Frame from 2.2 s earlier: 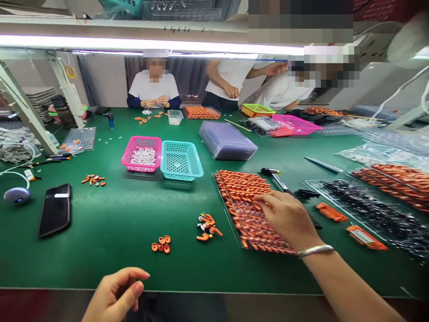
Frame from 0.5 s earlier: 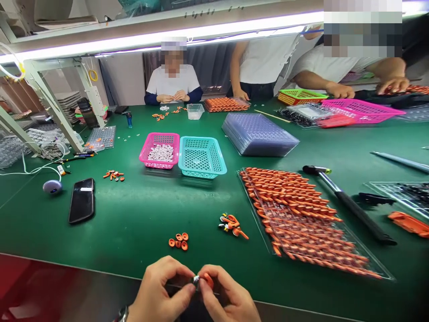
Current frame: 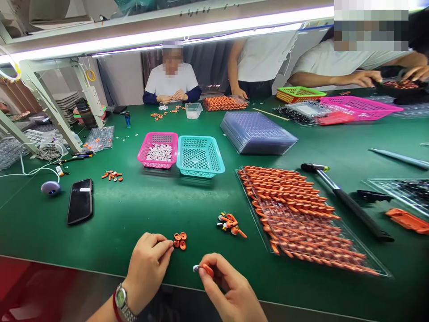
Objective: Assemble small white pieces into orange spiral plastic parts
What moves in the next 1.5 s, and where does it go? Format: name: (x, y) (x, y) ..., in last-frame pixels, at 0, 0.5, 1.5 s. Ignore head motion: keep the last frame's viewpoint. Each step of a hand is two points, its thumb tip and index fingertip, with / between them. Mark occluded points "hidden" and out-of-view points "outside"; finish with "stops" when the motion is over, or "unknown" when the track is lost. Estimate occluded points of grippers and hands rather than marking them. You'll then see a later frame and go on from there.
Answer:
orange plastic stem part with white piece: (205, 269) (195, 276) (197, 281)
small round orange cap: (175, 256) (182, 275) hidden
left hand: (170, 248)/(176, 248) (179, 279)/(184, 271) (184, 292)/(191, 291)
right hand: (200, 267)/(201, 279) (194, 274)/(195, 287) (184, 279)/(191, 286)

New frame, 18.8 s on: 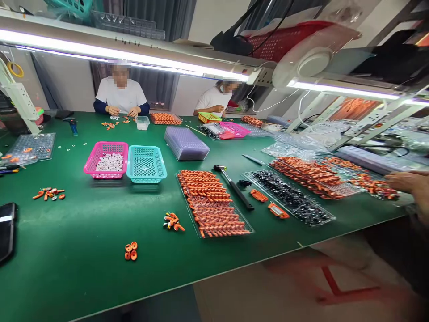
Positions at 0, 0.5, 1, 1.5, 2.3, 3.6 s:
orange plastic stem part with white piece: hidden hidden hidden (165, 236) (132, 209) (139, 224)

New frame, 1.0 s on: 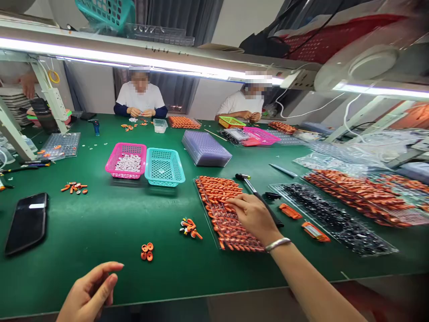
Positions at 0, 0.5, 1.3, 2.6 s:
orange plastic stem part with white piece: hidden (182, 240) (150, 208) (156, 224)
left hand: (115, 274)/(121, 270) (124, 278)/(130, 274) (141, 203)/(143, 203) (145, 216)/(144, 217)
right hand: (229, 203)/(223, 205) (188, 241)/(181, 241) (155, 211)/(148, 209) (159, 225)/(154, 226)

